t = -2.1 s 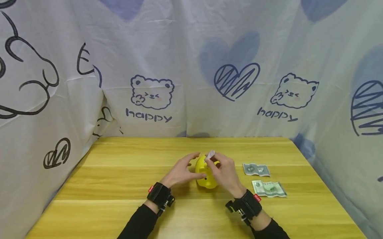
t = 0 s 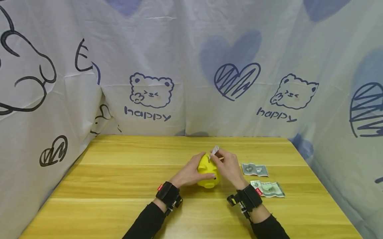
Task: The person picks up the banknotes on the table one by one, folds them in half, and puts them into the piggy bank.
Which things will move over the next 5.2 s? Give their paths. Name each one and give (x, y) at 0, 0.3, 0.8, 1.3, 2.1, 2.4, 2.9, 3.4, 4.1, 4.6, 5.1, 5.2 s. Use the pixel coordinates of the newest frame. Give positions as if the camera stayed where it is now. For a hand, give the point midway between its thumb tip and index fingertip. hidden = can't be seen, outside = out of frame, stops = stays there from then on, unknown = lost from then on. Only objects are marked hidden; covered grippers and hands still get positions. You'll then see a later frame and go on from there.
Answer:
folded pale purple-gray banknote: (215, 151) (213, 152) (211, 153) (210, 154) (210, 153) (210, 152) (209, 153) (208, 154) (209, 156) stops

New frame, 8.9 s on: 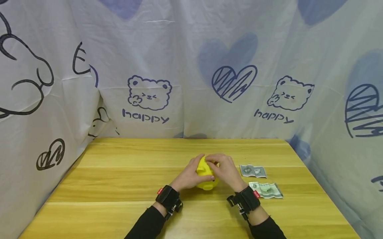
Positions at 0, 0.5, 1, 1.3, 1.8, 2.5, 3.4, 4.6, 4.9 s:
left hand: (207, 162) (207, 162) (207, 162) (207, 162) (207, 162) (205, 162) (200, 166) (216, 174) (220, 177)
right hand: (204, 159) (204, 159) (205, 160) (205, 161) (206, 160) (214, 159) (227, 164) (247, 181) (250, 187)

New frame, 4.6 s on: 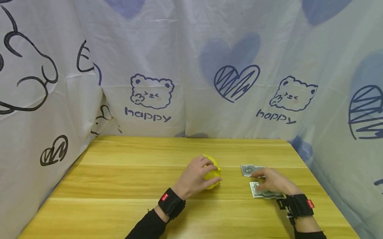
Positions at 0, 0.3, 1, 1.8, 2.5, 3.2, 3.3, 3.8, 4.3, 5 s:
green banknote: (263, 191) (262, 190) (258, 187) (248, 175) (243, 173) stops
left hand: (216, 173) (221, 176) (228, 184) (230, 176) (232, 174) (232, 172) (233, 173) (235, 175) (235, 176) (239, 180)
right hand: (248, 181) (251, 187) (247, 184) (238, 171) (232, 170) (239, 165) (239, 165) (235, 162) stops

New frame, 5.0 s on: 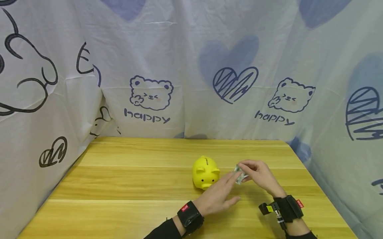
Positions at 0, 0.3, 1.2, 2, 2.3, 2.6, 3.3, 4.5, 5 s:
green banknote: (241, 175) (239, 172) (241, 176) (236, 179) (235, 180) (232, 177) (230, 176) (233, 174) (233, 174)
left hand: (238, 180) (239, 184) (236, 180) (228, 170) (228, 173) (226, 172) (224, 174) (229, 174) (229, 174)

